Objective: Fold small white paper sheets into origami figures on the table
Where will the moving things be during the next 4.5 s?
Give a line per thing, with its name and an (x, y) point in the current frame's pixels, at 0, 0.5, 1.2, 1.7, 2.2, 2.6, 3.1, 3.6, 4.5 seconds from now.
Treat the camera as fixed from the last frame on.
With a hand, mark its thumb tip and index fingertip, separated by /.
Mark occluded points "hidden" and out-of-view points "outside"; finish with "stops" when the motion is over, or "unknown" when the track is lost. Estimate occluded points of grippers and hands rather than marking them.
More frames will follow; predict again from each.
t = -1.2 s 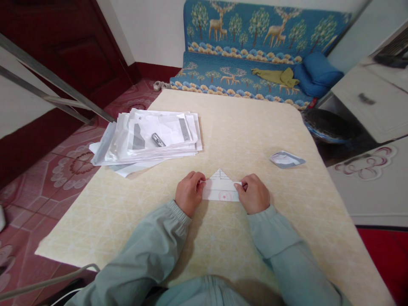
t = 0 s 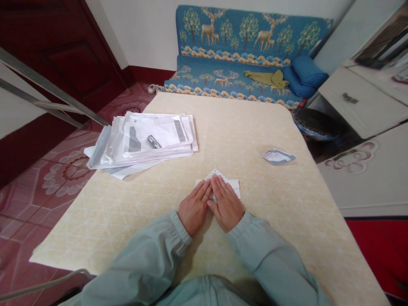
right hand: (208, 200)/(211, 179) (230, 197)/(236, 179) (227, 190)/(223, 191) (222, 181)/(219, 173) (221, 179)/(218, 170) (220, 178)/(217, 169) (219, 181)/(215, 172) (217, 177)/(214, 169) (235, 189)/(231, 189)

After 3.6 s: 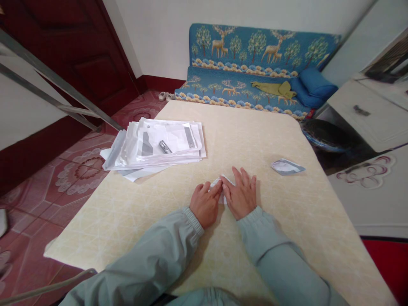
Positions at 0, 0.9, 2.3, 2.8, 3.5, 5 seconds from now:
white paper folded into a hat shape: (222, 190) (226, 190) (223, 212) stops
left hand: (217, 202)/(223, 189) (215, 202)/(220, 189) (211, 199)/(215, 202) (217, 197)/(216, 198) (206, 197)/(210, 198) (206, 208)/(213, 201)
right hand: (224, 184)/(221, 176) (242, 197)/(238, 198) (236, 203)/(229, 207) (228, 200)/(229, 202) (240, 202)/(234, 205) (242, 209)/(239, 209)

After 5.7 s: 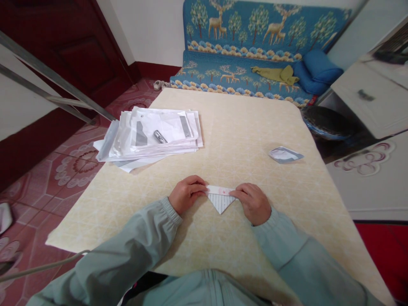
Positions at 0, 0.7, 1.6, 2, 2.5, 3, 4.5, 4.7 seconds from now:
white paper folded into a hat shape: (221, 198) (220, 198) (215, 164) (218, 170) (215, 169) (222, 159) (236, 187) (232, 174)
left hand: (206, 191)/(210, 191) (204, 207)/(209, 198) (220, 155)/(219, 158) (221, 160)/(221, 163) (222, 166)/(218, 165) (209, 155)/(206, 145) (236, 180)/(234, 178) (227, 168)/(225, 171)
right hand: (238, 193)/(230, 194) (229, 191)/(232, 188) (219, 168)/(223, 173) (221, 168)/(223, 175) (221, 174)/(225, 181) (234, 167)/(232, 163) (235, 162)/(233, 164) (241, 157)/(231, 154)

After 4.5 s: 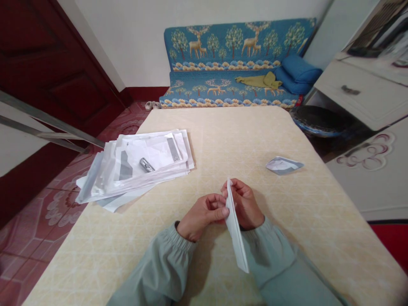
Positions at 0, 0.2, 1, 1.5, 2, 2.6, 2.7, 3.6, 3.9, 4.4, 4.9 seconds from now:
white paper folded into a hat shape: (233, 219) (227, 201) (212, 197) (210, 200) (207, 201) (210, 210) (209, 211) (197, 199) (198, 197) (202, 202) (199, 203)
left hand: (232, 211)/(230, 206) (221, 196)/(219, 197) (213, 192)/(211, 188) (217, 193)/(215, 193) (196, 180)/(199, 184) (215, 192)/(213, 196) (214, 192)/(211, 196) (197, 182)/(195, 188) (211, 193)/(207, 191) (166, 172)/(166, 175) (202, 187)/(199, 193)
right hand: (228, 188)/(226, 189) (233, 182)/(223, 177) (225, 192)/(225, 190) (218, 195)/(219, 199) (217, 196)/(218, 201) (213, 199)/(218, 208) (212, 200)/(218, 209) (205, 204)/(209, 207) (210, 201)/(212, 207) (213, 202)/(217, 210) (211, 203)/(215, 211)

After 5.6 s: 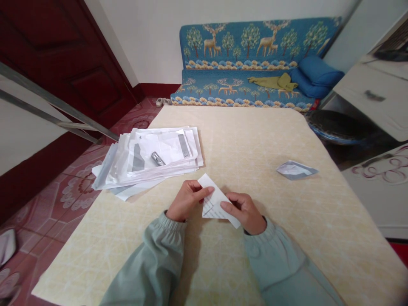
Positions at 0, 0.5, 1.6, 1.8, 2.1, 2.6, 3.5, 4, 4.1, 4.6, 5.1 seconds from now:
white paper folded into a hat shape: (215, 203) (215, 186) (221, 200) (221, 199) (222, 197) (229, 201) (230, 206) (231, 211) (230, 211) (229, 213) (223, 212)
left hand: (214, 189)/(214, 195) (207, 183)/(206, 187) (220, 188)/(223, 188) (219, 187)/(219, 185) (218, 187)/(219, 187) (227, 194)/(229, 192) (229, 196)/(232, 197) (233, 201)/(234, 196) (231, 199)/(233, 195) (231, 199)/(233, 200) (228, 198)/(230, 201)
right hand: (221, 204)/(223, 211) (238, 185)/(236, 190) (233, 197)/(230, 188) (229, 200)/(227, 187) (227, 200)/(224, 189) (228, 195)/(229, 191) (236, 196)/(235, 195) (239, 195)/(236, 196) (237, 196)/(235, 195) (253, 193)/(234, 196) (235, 195)/(234, 190)

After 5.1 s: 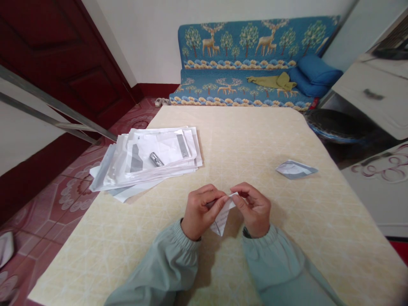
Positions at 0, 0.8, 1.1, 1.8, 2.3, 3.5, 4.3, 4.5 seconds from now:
white paper folded into a hat shape: (222, 213) (221, 209) (224, 203) (223, 207) (237, 183) (224, 185) (229, 191) (221, 197)
left hand: (227, 198)/(229, 201) (221, 196)/(221, 199) (209, 187)/(208, 190) (218, 194)/(213, 199) (183, 169)/(185, 176) (223, 195)/(217, 208) (224, 199)/(223, 207) (208, 194)/(213, 188)
right hand: (234, 196)/(233, 190) (227, 196)/(225, 199) (239, 189)/(237, 196) (233, 191)/(232, 196) (252, 180)/(247, 186) (226, 195)/(227, 194) (229, 196)/(226, 201) (233, 196)/(236, 205)

